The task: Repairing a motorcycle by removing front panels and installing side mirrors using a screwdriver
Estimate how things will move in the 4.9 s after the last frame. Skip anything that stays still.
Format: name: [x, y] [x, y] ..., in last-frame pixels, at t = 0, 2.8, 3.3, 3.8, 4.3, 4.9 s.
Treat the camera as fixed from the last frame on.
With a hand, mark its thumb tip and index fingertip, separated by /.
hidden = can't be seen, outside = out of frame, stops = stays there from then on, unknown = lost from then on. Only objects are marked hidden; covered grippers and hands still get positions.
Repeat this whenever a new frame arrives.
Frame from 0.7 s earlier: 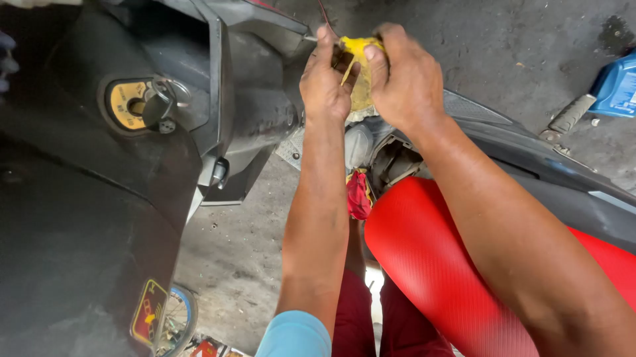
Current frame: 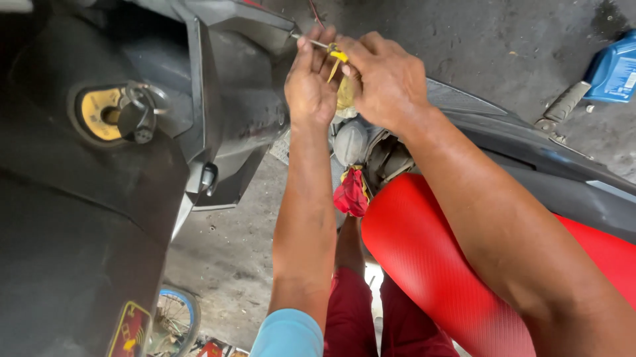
yellow-handled screwdriver: [339, 56] hidden hidden [626, 137] [347, 131] [331, 118]
small metal screw: [295, 36] hidden hidden [295, 89] [218, 53] [202, 44]
left hand: [305, 43]/[317, 29] [310, 69]/[314, 77] [340, 68]/[344, 66] [288, 99]/[290, 77] [193, 52]/[217, 40] [175, 42]/[199, 32]

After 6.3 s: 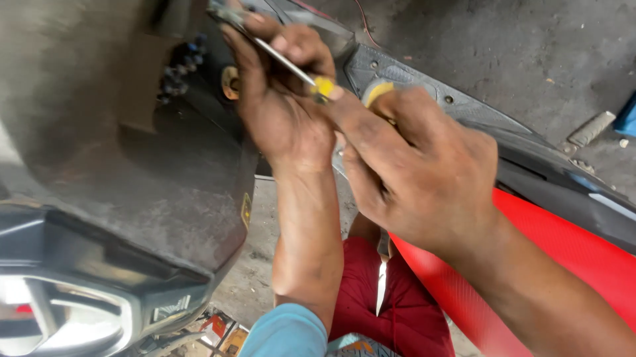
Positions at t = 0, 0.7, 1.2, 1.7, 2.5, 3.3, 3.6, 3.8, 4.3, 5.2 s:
yellow-handled screwdriver: [323, 88] [297, 67] [293, 52] [311, 66] [305, 37] [324, 25] [321, 26] [302, 27] [300, 50] [328, 29]
left hand: [228, 38]/[243, 20] [205, 27]/[219, 5] [229, 34]/[246, 7] [249, 41]/[274, 1] [247, 27]/[268, 26] [247, 12]/outside [252, 10]/outside [237, 19]/outside [217, 18]/[248, 18] [233, 13]/[249, 31]
right hand: [357, 123]/[330, 96] [312, 75]/[302, 81] [339, 119]/[343, 59] [330, 133]/[356, 48] [329, 92]/[333, 50] [364, 41]/[377, 37] outside [349, 51]/[360, 35] [338, 44]/[345, 68] [369, 38]/[362, 55]

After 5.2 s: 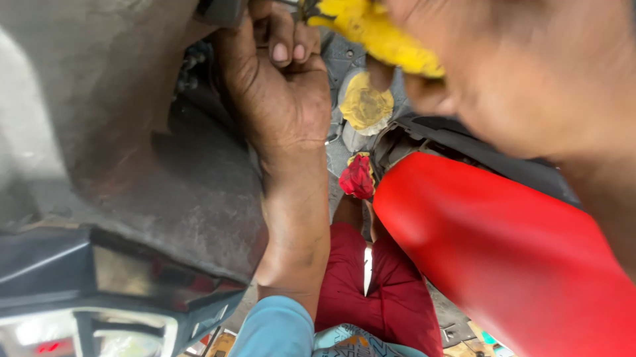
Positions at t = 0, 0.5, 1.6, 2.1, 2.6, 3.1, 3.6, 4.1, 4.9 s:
yellow-handled screwdriver: [350, 17] [318, 35] [401, 56] [350, 49] [343, 46] [333, 43] [316, 41] [331, 45] [332, 33]
left hand: [245, 2]/[262, 22] [239, 15]/[258, 12] [253, 28]/[256, 70] [251, 23]/[249, 66] [247, 20]/[250, 59] [254, 29]/[276, 37] [241, 21]/[268, 50] [216, 12]/outside outside
right hand: [395, 24]/[383, 43] [333, 55]/[333, 35] [481, 123]/[431, 119] [392, 93]/[386, 56] unknown

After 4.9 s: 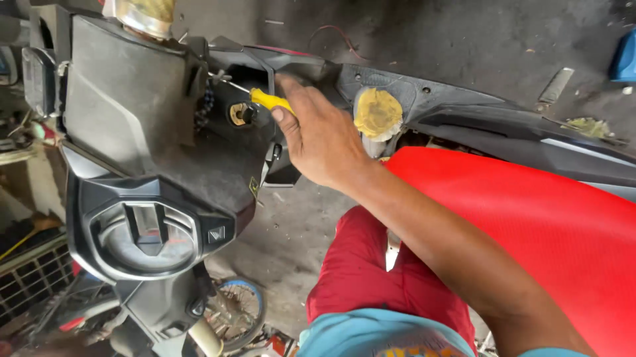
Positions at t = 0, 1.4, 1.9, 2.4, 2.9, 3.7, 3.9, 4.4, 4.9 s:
yellow-handled screwdriver: [260, 97] [252, 107] [248, 93] [244, 102] [246, 112] [250, 110] [255, 108] [257, 100] [254, 104]
left hand: [143, 340]/[144, 312] outside/[206, 57] [201, 5]/[205, 63] [209, 6]/[204, 63] stops
right hand: [277, 117]/[282, 83] [264, 127]/[264, 110] [259, 111]/[257, 91] [255, 127]/[257, 108] [257, 143]/[259, 118] [275, 130]/[277, 119] [262, 138]/[265, 117] [275, 116]/[272, 110] [260, 129]/[269, 109]

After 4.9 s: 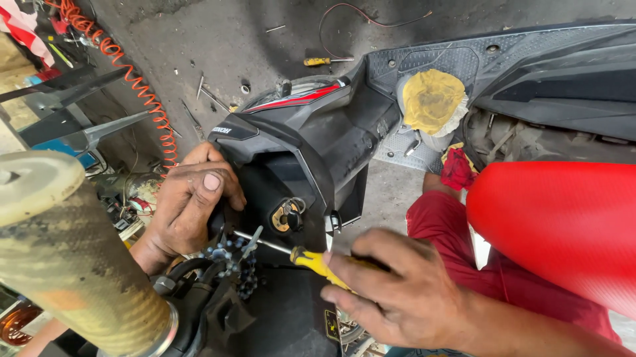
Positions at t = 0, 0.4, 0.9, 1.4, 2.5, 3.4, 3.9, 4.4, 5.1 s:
yellow-handled screwdriver: [308, 259] [308, 252] [311, 258] [304, 253] [288, 202] [297, 210] [362, 205] outside [550, 236]
left hand: [216, 174]/[237, 212] [214, 172]/[235, 210] [214, 173]/[236, 211] [214, 172]/[236, 210] [205, 192]/[238, 198] [211, 196]/[238, 197] [113, 160]/[112, 153] outside [322, 200]/[333, 188]
right hand: [327, 290]/[328, 259] [333, 282]/[335, 251] [344, 283]/[327, 268] [338, 282]/[326, 251] [247, 224]/[242, 210] [258, 230]/[256, 211] [334, 182]/[329, 177] outside [525, 239]/[558, 174]

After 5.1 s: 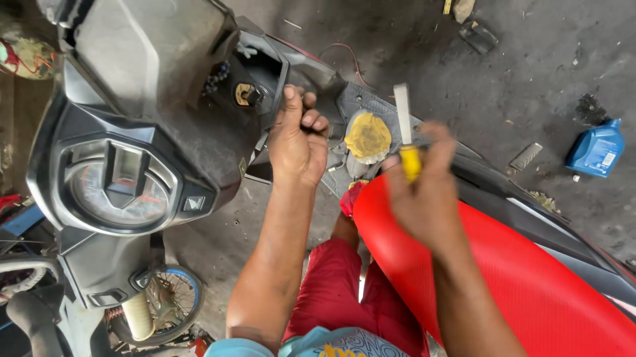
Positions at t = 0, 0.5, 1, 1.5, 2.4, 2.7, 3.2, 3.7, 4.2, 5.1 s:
yellow-handled screwdriver: [409, 157] [340, 145] [309, 116] [281, 84] [281, 79] [282, 83] [283, 92] [288, 94] [291, 94] [289, 99]
left hand: [290, 87]/[301, 90] [270, 91]/[290, 93] [254, 67]/[275, 68] [244, 56]/[263, 46] [246, 57]/[264, 68] [256, 60]/[271, 60] [256, 66]/[273, 55] [256, 67]/[264, 60] [263, 67]/[281, 61] [260, 69]/[268, 66]
right hand: [398, 154]/[430, 119] [343, 156]/[338, 138] [321, 130]/[311, 111] [298, 106]/[286, 80] [295, 98]/[286, 73] [292, 80]/[292, 68] [311, 116]/[319, 99] [301, 136]/[330, 99] [322, 120]/[328, 106] [295, 139]/[317, 106]

